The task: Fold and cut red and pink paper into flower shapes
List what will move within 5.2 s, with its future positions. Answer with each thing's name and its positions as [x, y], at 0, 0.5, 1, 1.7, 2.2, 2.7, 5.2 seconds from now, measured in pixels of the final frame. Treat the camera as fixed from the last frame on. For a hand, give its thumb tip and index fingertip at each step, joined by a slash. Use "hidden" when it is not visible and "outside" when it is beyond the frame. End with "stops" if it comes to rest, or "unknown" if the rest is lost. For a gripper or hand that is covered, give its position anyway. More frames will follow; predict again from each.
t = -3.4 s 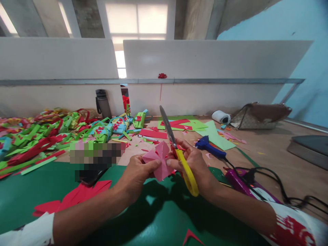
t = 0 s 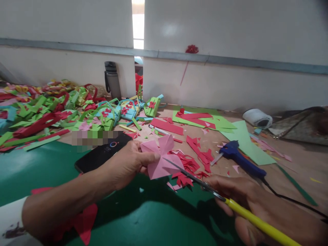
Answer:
pink paper flower: [161, 156] [161, 156] [161, 155] [161, 155] [161, 155] [161, 156] [157, 143]
left hand: [164, 156]/[163, 157] [163, 157]/[160, 157] [161, 156]/[159, 155] [162, 157]/[159, 155] [161, 157]/[159, 154] [162, 158]/[157, 156] [158, 143]/[153, 149]

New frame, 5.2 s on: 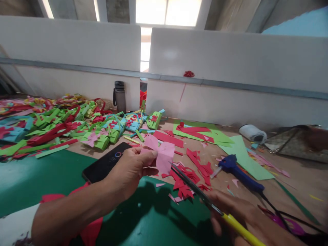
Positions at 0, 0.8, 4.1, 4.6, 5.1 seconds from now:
pink paper flower: [161, 153] [156, 147] [159, 151] [157, 147] [165, 161]
yellow-handled scissors: hidden [200, 208] hidden hidden [231, 225]
left hand: [161, 154]/[157, 159] [157, 147]/[148, 154] [160, 151]/[159, 155] [158, 147]/[149, 154] [165, 163]/[166, 164]

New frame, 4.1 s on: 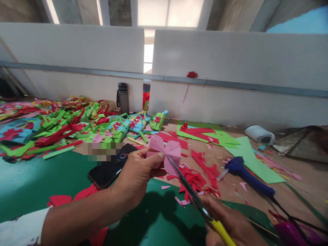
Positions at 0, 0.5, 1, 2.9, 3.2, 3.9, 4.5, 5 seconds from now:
pink paper flower: [165, 153] [164, 149] [172, 164] [172, 171] stops
yellow-handled scissors: hidden hidden [242, 231] [237, 233] stops
left hand: [167, 154]/[166, 158] [165, 150]/[156, 157] [172, 166]/[174, 167] [173, 173]/[174, 173] stops

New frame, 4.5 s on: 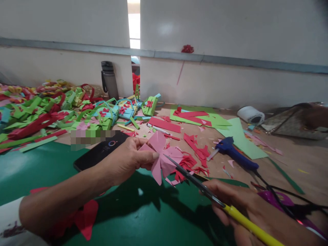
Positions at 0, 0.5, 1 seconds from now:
right hand: [216, 220]/[205, 212] [218, 224]/[209, 216] [215, 225]/[211, 217]

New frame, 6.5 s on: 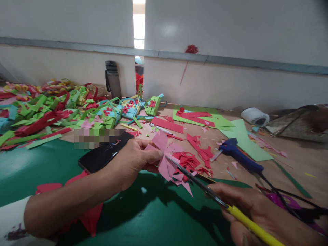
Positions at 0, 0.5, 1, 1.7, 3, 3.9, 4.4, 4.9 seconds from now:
pink paper flower: [165, 154] [165, 154] [161, 144] [175, 169] [181, 188] [169, 165] [165, 158] [161, 153]
yellow-handled scissors: hidden [225, 206] [210, 179] hidden [212, 192] [191, 175] [206, 162] [219, 183]
left hand: [165, 155]/[160, 159] [165, 155]/[162, 160] [164, 145]/[164, 149] [182, 171]/[177, 174] [195, 195]/[188, 185] [175, 165]/[167, 169] [172, 157]/[165, 158] [169, 151]/[160, 151]

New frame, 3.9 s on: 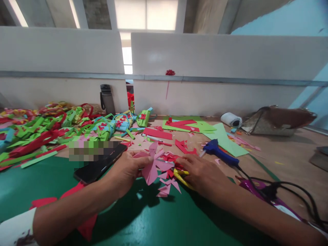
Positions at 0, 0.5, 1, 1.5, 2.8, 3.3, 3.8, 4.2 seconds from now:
pink paper flower: [154, 162] [149, 154] [146, 151] [147, 154] [147, 155] [113, 160] [88, 191] [88, 191]
yellow-handled scissors: [178, 174] [186, 157] [194, 170] [194, 178] [194, 170] [181, 165] [175, 167] [185, 166]
left hand: [158, 160]/[153, 165] [153, 152]/[150, 155] [150, 147]/[145, 149] [153, 150]/[146, 149] [153, 149]/[147, 151] [118, 158]/[119, 151] [99, 169]/[110, 155] [134, 162]/[139, 157]
right hand: [188, 174]/[177, 165] [189, 161]/[183, 147] [205, 179]/[180, 168] [186, 199]/[178, 178] [184, 180]/[182, 165] [176, 176]/[175, 156] [174, 178]/[170, 160] [191, 170]/[182, 158]

